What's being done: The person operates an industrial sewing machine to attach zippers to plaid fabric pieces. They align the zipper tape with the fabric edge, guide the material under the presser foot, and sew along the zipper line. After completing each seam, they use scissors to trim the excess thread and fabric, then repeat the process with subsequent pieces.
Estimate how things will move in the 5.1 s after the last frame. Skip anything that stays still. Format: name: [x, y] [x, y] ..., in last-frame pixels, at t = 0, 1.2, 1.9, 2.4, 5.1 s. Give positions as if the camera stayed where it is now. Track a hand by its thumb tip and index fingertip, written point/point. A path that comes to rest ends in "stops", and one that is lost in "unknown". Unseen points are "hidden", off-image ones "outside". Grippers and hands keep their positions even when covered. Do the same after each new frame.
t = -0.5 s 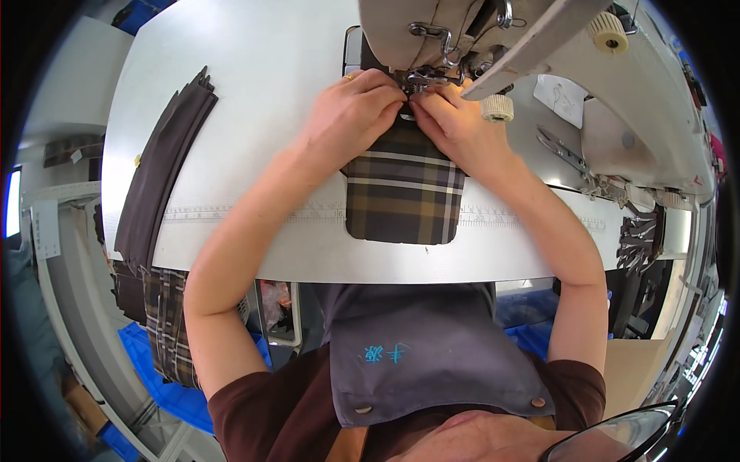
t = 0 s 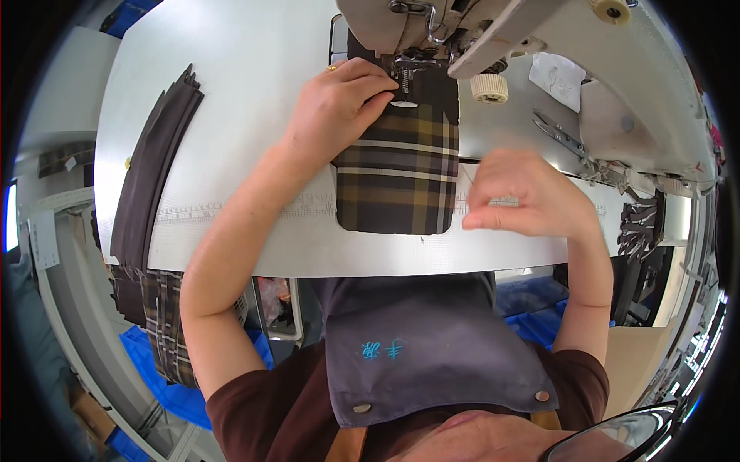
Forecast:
plaid and dark brown fabric piece with zipper: [399, 144] [396, 127] [401, 133] [395, 152] [401, 128]
left hand: [389, 94]/[394, 83] [387, 81]/[390, 75] [384, 89]/[391, 83] [372, 105]/[392, 94] [358, 87]/[387, 78]
right hand: [467, 211]/[469, 197] [384, 179]/[383, 162] [412, 195]/[403, 178] [440, 122]/[410, 98] unknown

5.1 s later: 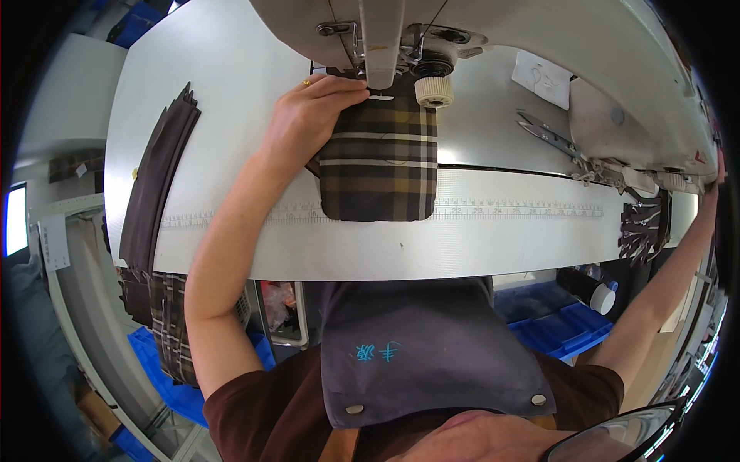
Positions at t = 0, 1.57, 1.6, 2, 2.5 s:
plaid and dark brown fabric piece with zipper: [379, 139] [369, 99] [373, 105] [307, 201] [307, 215]
metal thread snips: [550, 134] [571, 120] [571, 122] [541, 180] [418, 185]
left hand: [336, 103]/[362, 91] [344, 111]/[355, 95] [345, 110]/[355, 97] [319, 277]/[319, 271] [324, 290]/[323, 290]

